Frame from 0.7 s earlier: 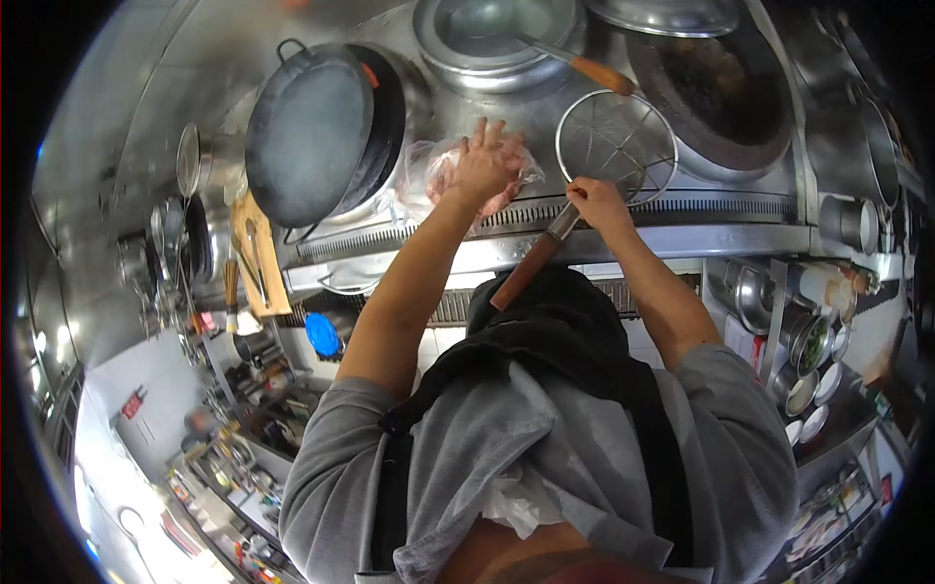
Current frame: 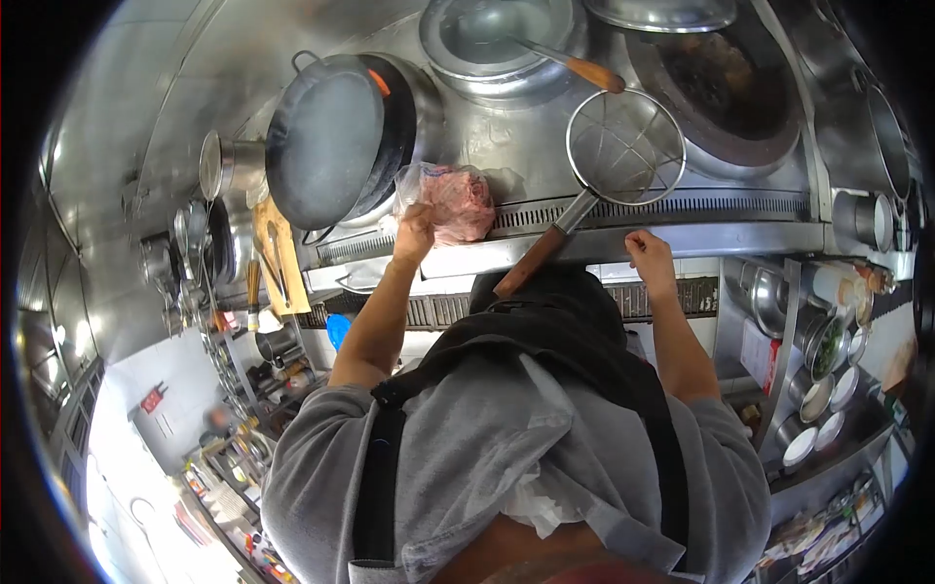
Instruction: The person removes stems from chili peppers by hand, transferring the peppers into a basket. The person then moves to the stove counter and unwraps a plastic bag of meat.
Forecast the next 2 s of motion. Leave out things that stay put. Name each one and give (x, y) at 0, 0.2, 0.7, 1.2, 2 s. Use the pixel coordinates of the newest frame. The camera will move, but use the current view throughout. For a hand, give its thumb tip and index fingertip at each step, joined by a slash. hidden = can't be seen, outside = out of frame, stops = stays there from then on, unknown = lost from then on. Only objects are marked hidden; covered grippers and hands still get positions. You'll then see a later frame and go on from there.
plastic bag of raw meat: (450, 203) (429, 211) (436, 212) (468, 211) (468, 211)
left hand: (428, 216)/(434, 213) (404, 226)/(410, 225) (469, 234)/(473, 236) (457, 312)/(468, 292) (512, 33)/(518, 39)
right hand: (628, 237)/(629, 236) (619, 225)/(620, 223) (603, 216)/(604, 213) (614, 352)/(606, 343) (585, 200)/(585, 191)

